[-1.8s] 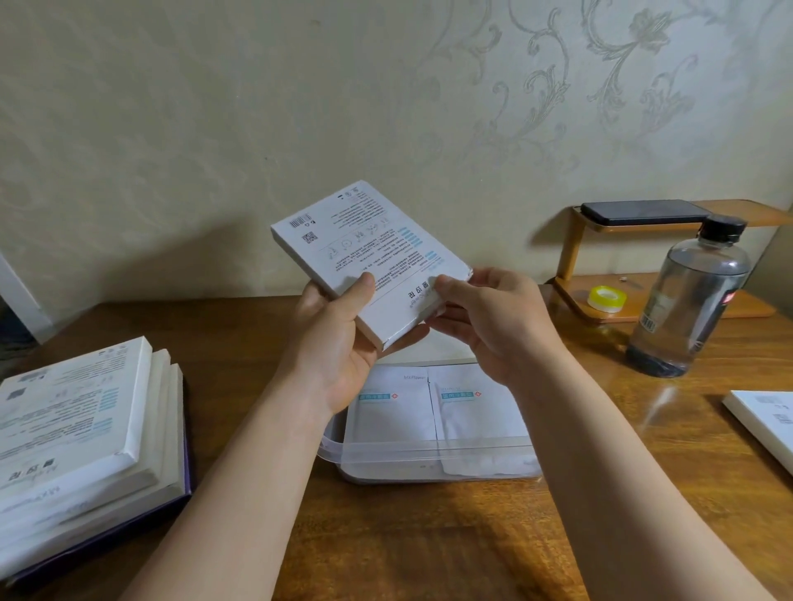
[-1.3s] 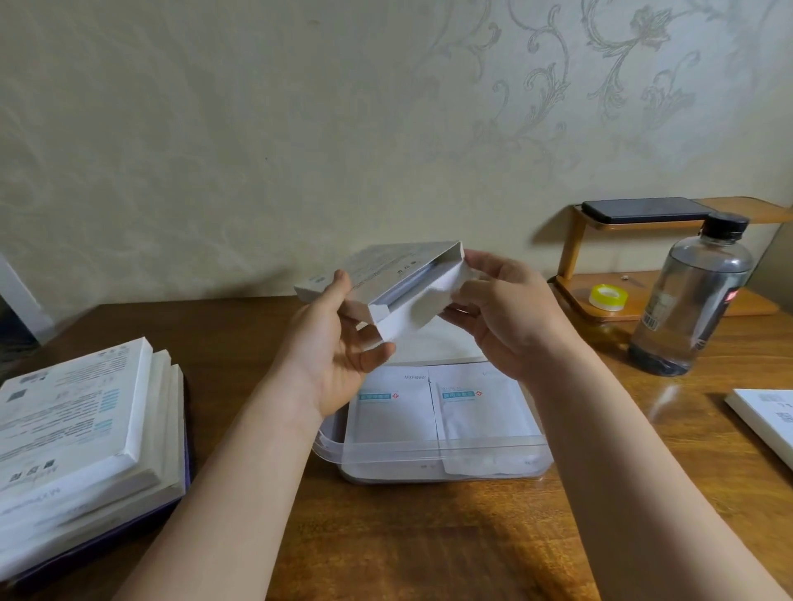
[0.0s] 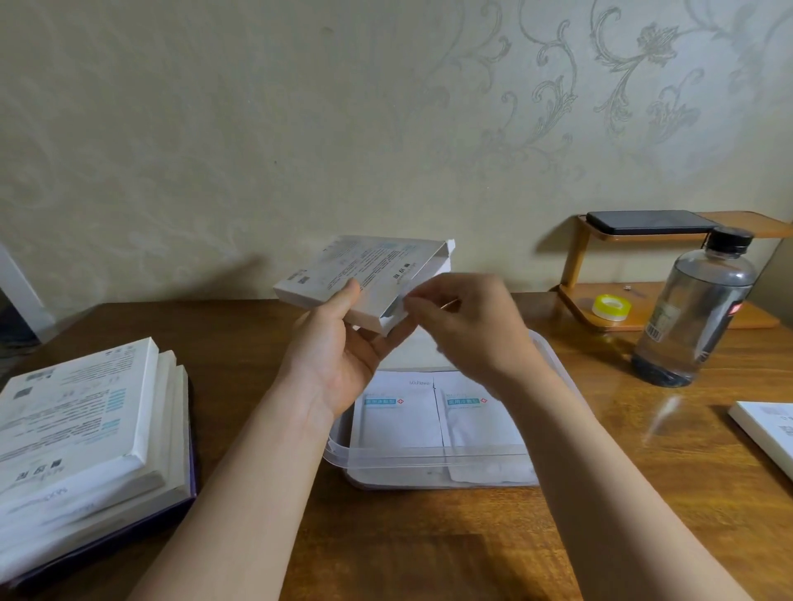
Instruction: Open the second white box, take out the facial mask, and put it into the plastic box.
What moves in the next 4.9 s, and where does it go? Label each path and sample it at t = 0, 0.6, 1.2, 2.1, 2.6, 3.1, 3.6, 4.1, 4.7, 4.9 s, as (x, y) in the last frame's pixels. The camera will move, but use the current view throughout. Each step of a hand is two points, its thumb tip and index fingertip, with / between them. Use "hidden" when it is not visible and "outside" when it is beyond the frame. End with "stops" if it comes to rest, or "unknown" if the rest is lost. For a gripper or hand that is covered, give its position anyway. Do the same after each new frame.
white facial mask carton: (365, 278) (343, 262) (383, 252) (398, 313) (402, 309) (394, 308) (348, 275) (320, 272) (337, 272) (340, 272)
white facial mask sachet: hidden hidden hidden hidden (488, 247) (501, 265) (528, 225) (504, 320) (398, 398) (400, 406)
left hand: (359, 281)/(366, 267) (373, 280)/(368, 259) (417, 312)/(413, 260) (375, 307)/(372, 284) (366, 305)/(366, 287) (356, 303)/(359, 287) (317, 276)/(315, 269) (293, 275)/(295, 280) (310, 276)/(310, 278) (312, 274)/(312, 277)
right hand: (413, 300)/(404, 304) (392, 307)/(397, 307) (457, 287)/(443, 282) (448, 288)/(477, 282) (468, 270)/(502, 275) (542, 206)/(541, 228) (592, 223)/(586, 172) (497, 256)/(496, 267) (423, 365)/(410, 353) (428, 376)/(408, 336)

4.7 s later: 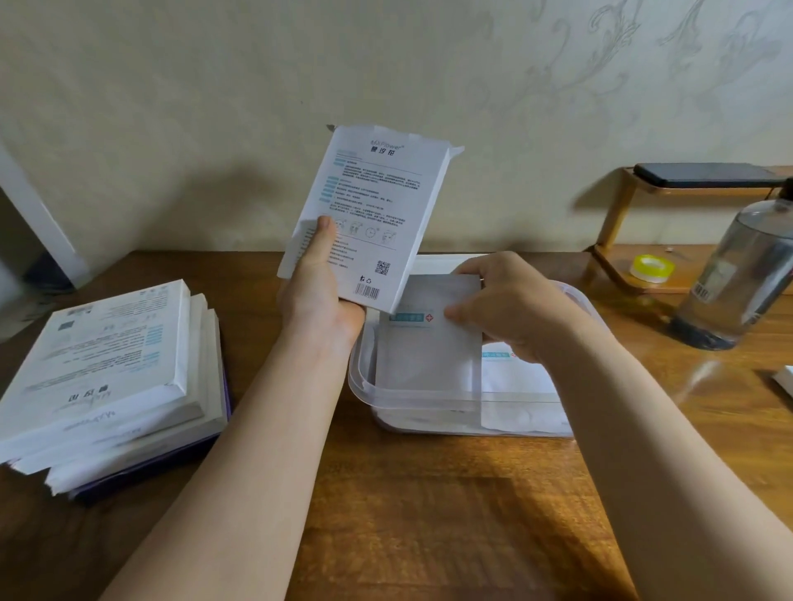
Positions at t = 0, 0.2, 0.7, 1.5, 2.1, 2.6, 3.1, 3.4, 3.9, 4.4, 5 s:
white facial mask carton: (369, 217) (373, 217) (376, 219) (381, 220) (410, 215) (452, 247) (457, 252) (459, 251) (455, 248) (433, 242) (406, 227)
white facial mask sachet: (429, 347) (430, 355) (431, 365) (420, 371) (430, 373) stops
white facial mask sachet: hidden hidden hidden hidden hidden hidden hidden hidden (572, 195) (576, 186) (550, 160)
left hand: (343, 219)/(341, 224) (345, 217)/(343, 222) (349, 218)/(350, 224) (353, 218)/(353, 223) (379, 215)/(369, 208) (415, 238)/(413, 222) (424, 244)/(409, 228) (422, 242)/(421, 222) (416, 242)/(418, 225) (400, 237)/(392, 226) (379, 224)/(367, 223)
right hand: (456, 315)/(443, 303) (460, 326)/(439, 286) (443, 343)/(435, 305) (410, 411)/(393, 339) (542, 179)/(530, 173) (544, 207)/(537, 198) (526, 229)/(520, 235) (523, 221)/(527, 222) (521, 211)/(559, 221) (631, 125)/(630, 159) (603, 150)/(592, 127)

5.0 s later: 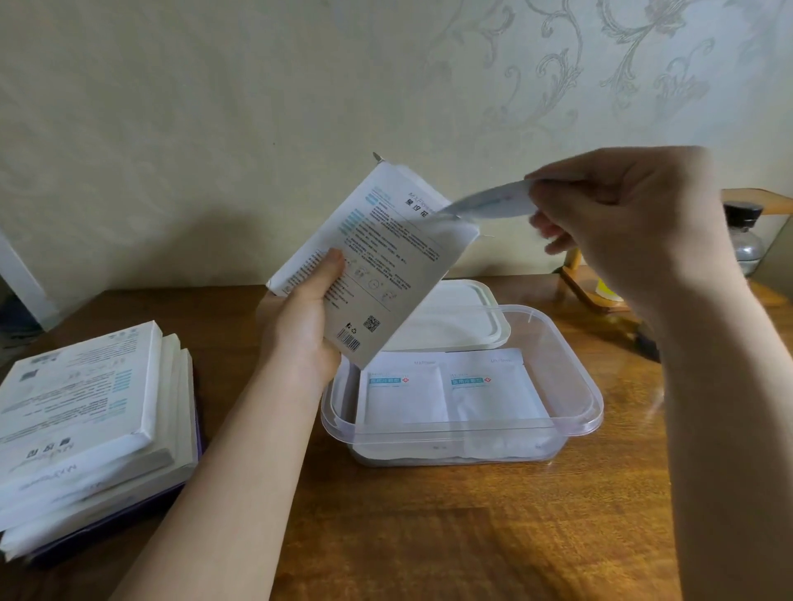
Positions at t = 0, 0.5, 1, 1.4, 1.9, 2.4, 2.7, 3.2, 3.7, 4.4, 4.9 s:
white facial mask carton: (374, 261) (364, 263) (370, 266) (370, 266) (368, 268) (369, 267) (370, 268) (378, 266) (414, 279) (421, 300) (405, 287)
white facial mask sachet: (496, 202) (500, 314) (486, 375) (488, 402) (494, 405) (492, 407) (493, 409) (499, 402) stops
left hand: (347, 260)/(336, 259) (348, 260)/(333, 262) (351, 263)/(334, 262) (351, 262)/(335, 263) (351, 263)/(336, 262) (353, 264)/(338, 262) (352, 265)/(337, 263) (359, 264)/(344, 259) (385, 277)/(367, 262) (392, 291)/(382, 276) (376, 279)/(367, 266)
right hand: (544, 190)/(532, 171) (519, 254)/(518, 256) (519, 322)/(496, 318) (451, 431)/(437, 355) (491, 414)/(464, 377) (446, 437)/(444, 362) (447, 457)/(443, 369) (453, 336)/(473, 335) (506, 240)/(498, 238) (479, 291)/(485, 284) (525, 205)/(556, 231)

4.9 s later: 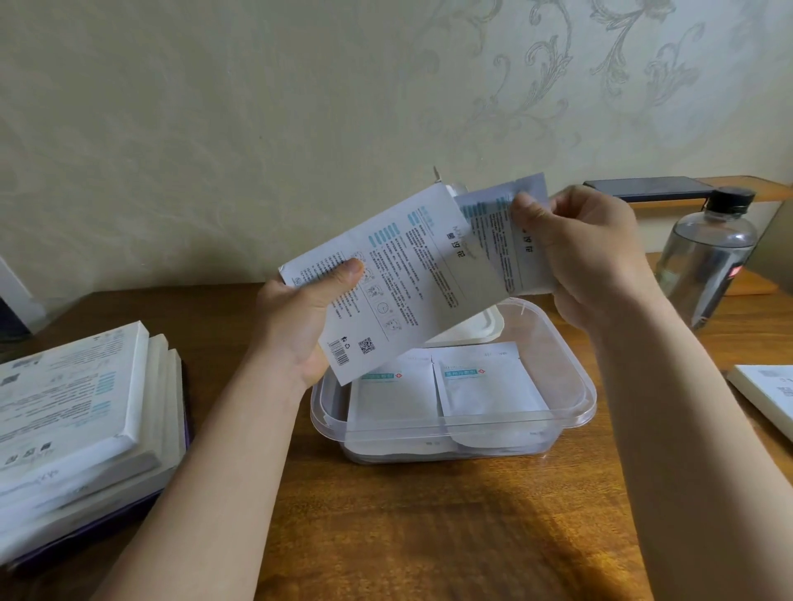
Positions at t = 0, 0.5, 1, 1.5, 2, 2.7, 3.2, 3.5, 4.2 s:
white facial mask carton: (394, 281) (351, 262) (341, 264) (307, 243) (346, 252) (350, 255) (353, 255) (356, 256) (400, 273)
white facial mask sachet: (506, 239) (523, 205) (448, 221) (429, 349) (397, 382) (393, 395) (389, 398) (390, 398) (397, 399)
left hand: (364, 273)/(355, 261) (333, 259)/(318, 256) (330, 257)/(307, 261) (290, 243)/(271, 253) (330, 252)/(318, 257) (333, 255)/(323, 258) (336, 253)/(324, 258) (336, 252)/(322, 258) (368, 264)/(363, 254)
right hand: (514, 195)/(545, 220) (551, 192)/(584, 100) (478, 205)/(485, 202) (456, 317)/(437, 311) (433, 364)/(417, 333) (383, 431)/(380, 355) (383, 417)/(373, 352) (384, 417)/(374, 364) (507, 231)/(486, 216)

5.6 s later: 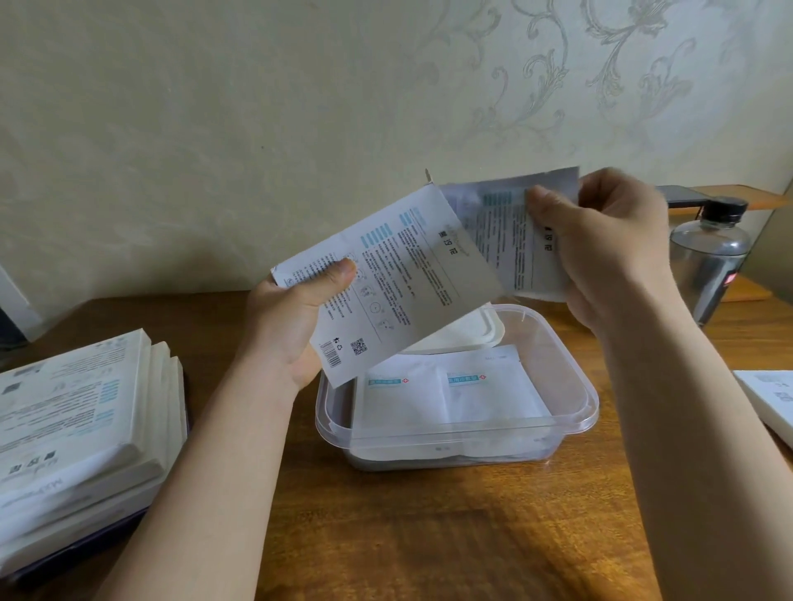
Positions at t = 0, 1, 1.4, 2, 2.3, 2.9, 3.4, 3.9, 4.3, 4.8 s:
white facial mask carton: (388, 283) (357, 270) (358, 270) (362, 273) (363, 274) (365, 274) (380, 277) (408, 289) (411, 291) (382, 279)
white facial mask sachet: (514, 238) (500, 300) (485, 366) (494, 402) (494, 404) (490, 403) (498, 399) stops
left hand: (356, 272)/(345, 261) (342, 266)/(326, 262) (345, 267)/(325, 264) (348, 268)/(328, 265) (349, 268)/(329, 265) (349, 270)/(329, 267) (358, 270)/(346, 260) (379, 282)/(364, 265) (386, 287)/(366, 267) (353, 271)/(345, 257)
right hand: (531, 185)/(562, 206) (503, 235)/(502, 249) (510, 323)/(492, 318) (462, 425)/(430, 351) (467, 449)/(462, 381) (462, 443)/(457, 376) (466, 337)/(465, 301) (485, 266)/(472, 267) (469, 284)/(474, 285) (516, 199)/(542, 218)

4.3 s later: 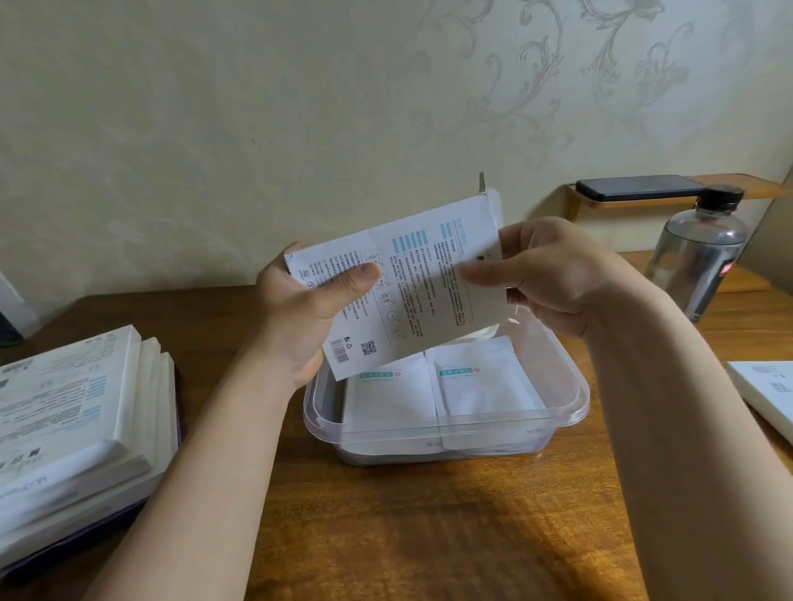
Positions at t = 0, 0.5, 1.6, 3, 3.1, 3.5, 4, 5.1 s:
white facial mask carton: (400, 284) (370, 271) (303, 240) (353, 256) (355, 256) (361, 258) (388, 263) outside
white facial mask sachet: hidden (499, 225) (448, 280) (389, 398) (389, 398) (387, 397) (394, 398) (394, 398)
left hand: (373, 279)/(354, 260) (341, 263)/(333, 249) (283, 238)/(266, 244) (334, 254)/(321, 256) (334, 254)/(322, 253) (339, 256)/(325, 254) (361, 261)/(346, 247) outside
right hand: (459, 276)/(464, 276) (505, 188)/(531, 207) (452, 229)/(456, 238) (375, 430)/(362, 358) (374, 431)/(358, 359) (375, 429)/(366, 360) (477, 216)/(479, 194) outside

